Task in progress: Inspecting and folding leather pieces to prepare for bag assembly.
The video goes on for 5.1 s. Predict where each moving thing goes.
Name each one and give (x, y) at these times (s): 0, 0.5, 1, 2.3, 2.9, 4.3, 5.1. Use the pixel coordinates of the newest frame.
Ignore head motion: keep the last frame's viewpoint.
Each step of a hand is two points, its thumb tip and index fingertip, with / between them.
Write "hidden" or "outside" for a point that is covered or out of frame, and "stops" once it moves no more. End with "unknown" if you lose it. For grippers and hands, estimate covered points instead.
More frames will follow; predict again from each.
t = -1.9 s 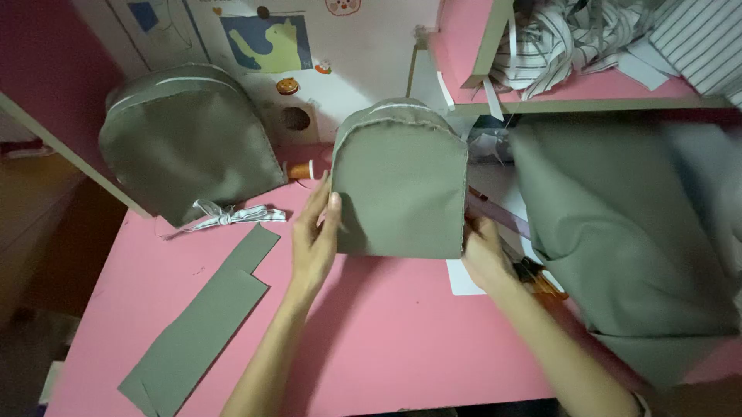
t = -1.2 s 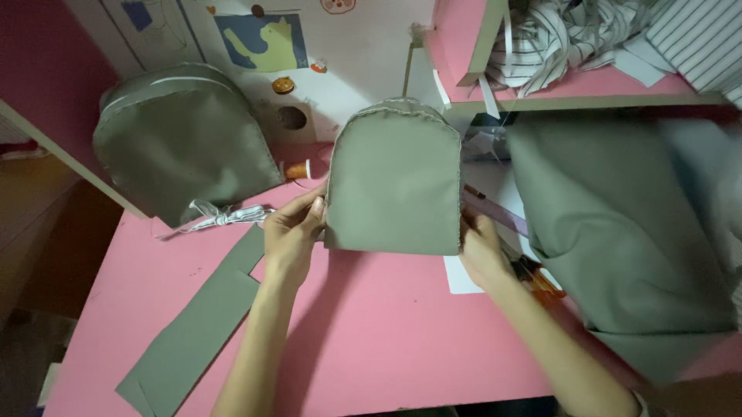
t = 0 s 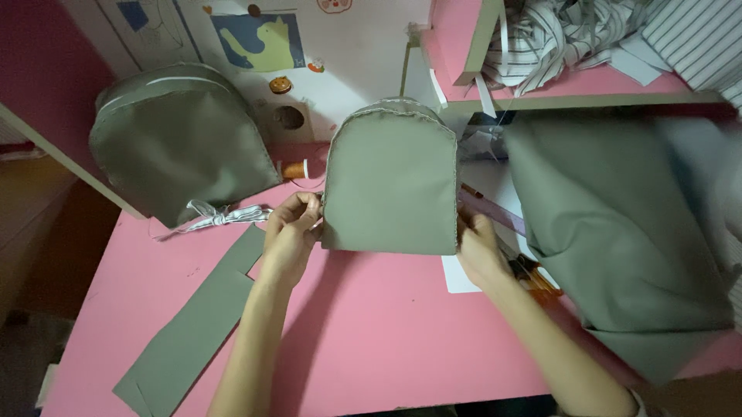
small olive-green leather bag: (390, 180) (388, 180) (391, 179) (392, 179) (396, 180) (398, 181) (371, 213)
left hand: (318, 203)/(323, 211) (310, 197)/(312, 208) (328, 206)/(323, 200) (326, 206)/(324, 200) (331, 225)/(327, 195) (330, 220)/(327, 206) (308, 217)/(304, 184)
right hand: (446, 208)/(437, 210) (444, 208)/(435, 208) (446, 209)/(437, 210) (448, 210)/(437, 209) (446, 211)/(438, 210) (446, 204)/(436, 209) (450, 233)/(454, 235)

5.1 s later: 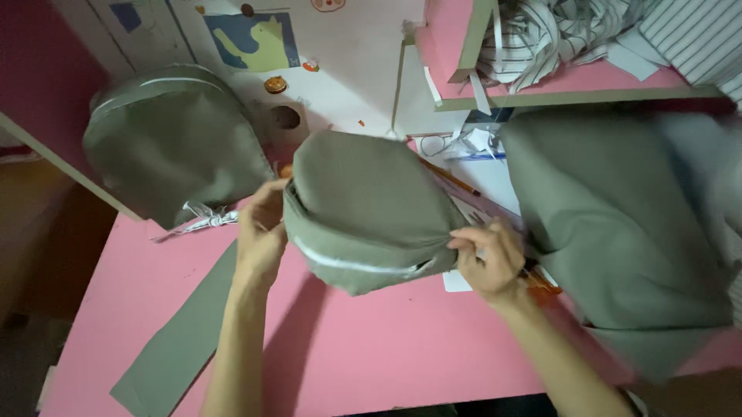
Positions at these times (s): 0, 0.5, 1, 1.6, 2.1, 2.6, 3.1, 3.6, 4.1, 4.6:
small olive-green leather bag: (371, 212) (377, 224) (371, 220) (369, 203) (369, 207) (368, 208) (380, 205) (376, 198) (368, 196) (368, 199)
left hand: (308, 217)/(303, 184) (346, 222)/(342, 206) (347, 270)/(360, 241) (353, 234)/(358, 222) (356, 249)/(356, 238) (344, 251)/(356, 244) (358, 248)/(361, 240) (382, 237)/(391, 234) (379, 241)/(389, 241) (387, 244)/(395, 237)
right hand: (450, 231)/(454, 234) (427, 227)/(437, 237) (417, 240)/(433, 241) (418, 250)/(420, 234) (419, 250)/(430, 246) (414, 255)/(413, 236) (423, 240)/(420, 255) (429, 235)/(409, 243) (412, 242)/(405, 237) (415, 239)/(402, 243)

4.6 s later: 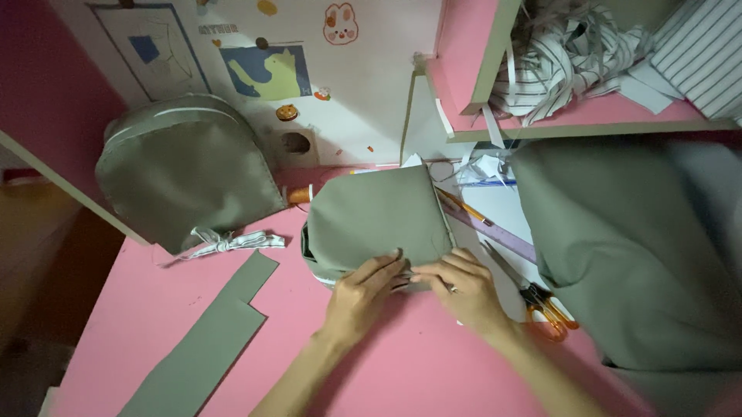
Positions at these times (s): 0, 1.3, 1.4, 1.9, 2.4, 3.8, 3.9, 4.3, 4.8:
right hand: (424, 267)/(412, 272) (515, 234)/(501, 205) (537, 245)/(534, 193) (500, 276)/(503, 283) (494, 252)/(484, 255) (437, 239)/(423, 249) (429, 241)/(416, 254) (434, 241)/(420, 256) (440, 244)/(422, 254)

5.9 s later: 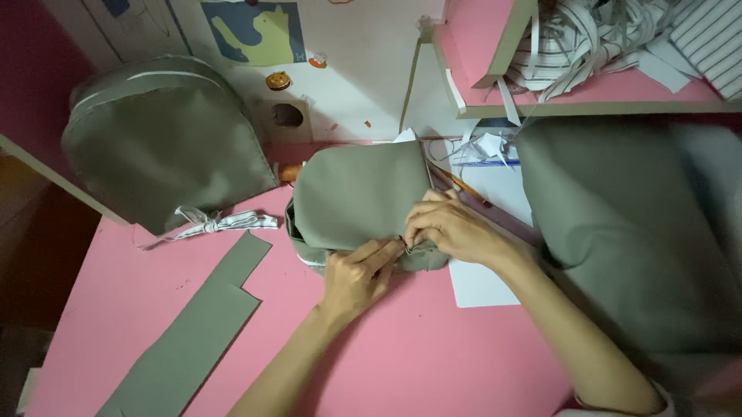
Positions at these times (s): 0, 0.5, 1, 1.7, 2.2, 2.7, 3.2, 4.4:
right hand: (417, 234)/(415, 247) (428, 216)/(408, 234) (429, 225)/(408, 247) (434, 227)/(414, 248) (438, 213)/(420, 232) (416, 233)/(406, 239) (407, 258)/(404, 262) (432, 232)/(411, 249)

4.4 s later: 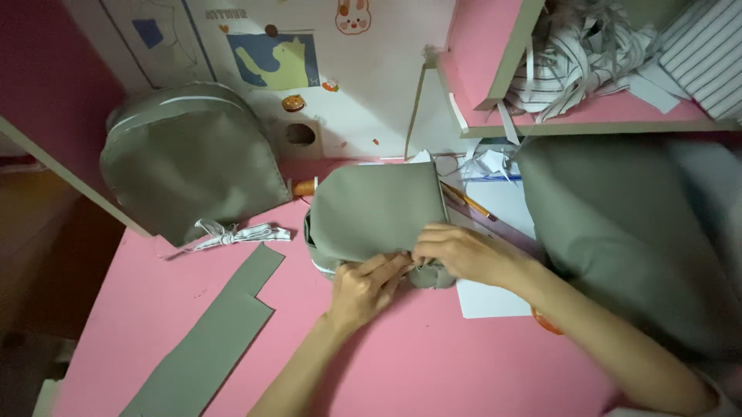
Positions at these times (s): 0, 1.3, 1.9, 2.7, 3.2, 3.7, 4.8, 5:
small olive-green leather bag: (379, 224) (380, 218) (381, 219) (379, 219) (384, 218) (385, 219) (389, 221) (375, 209)
left hand: (399, 270)/(406, 262) (407, 265)/(411, 261) (408, 266)/(411, 261) (409, 267)/(414, 261) (410, 271)/(410, 257) (395, 269)/(418, 252) (412, 265)/(416, 259) (404, 250)/(406, 246)
right hand: (438, 247)/(417, 262) (414, 285)/(423, 288) (417, 283)/(421, 286) (416, 283)/(420, 284) (390, 333)/(402, 337) (454, 379)/(438, 388) (578, 241)/(574, 244) (521, 240)/(531, 221)

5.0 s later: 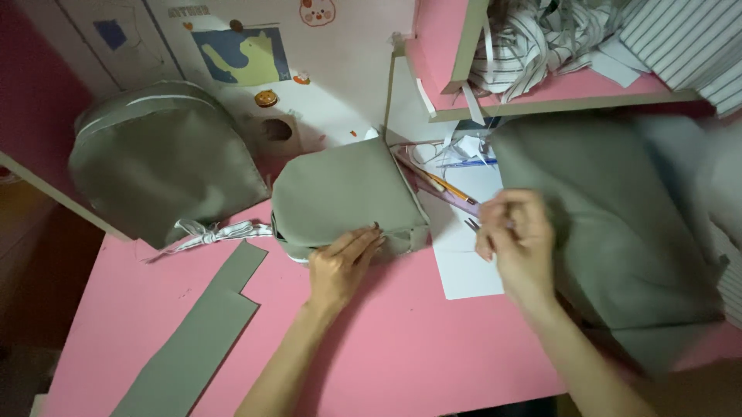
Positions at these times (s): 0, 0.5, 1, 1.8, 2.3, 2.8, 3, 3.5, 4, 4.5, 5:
left hand: (378, 240)/(380, 236) (375, 243)/(377, 238) (374, 240)/(374, 238) (373, 244)/(374, 239) (373, 244)/(374, 242) (380, 253)/(383, 252) (377, 252)/(382, 254) (376, 252)/(382, 251) (375, 250)/(384, 249) (376, 249)/(383, 247) (373, 255)/(389, 251)
right hand: (491, 223)/(498, 203) (434, 219)/(433, 219) (462, 207)/(460, 200) (389, 258)/(387, 252) (393, 256)/(388, 253) (394, 253)/(391, 253) (393, 250)/(395, 253) (391, 264)/(395, 274) (397, 256)/(398, 265) (391, 267)/(396, 276) (392, 269)/(395, 278)

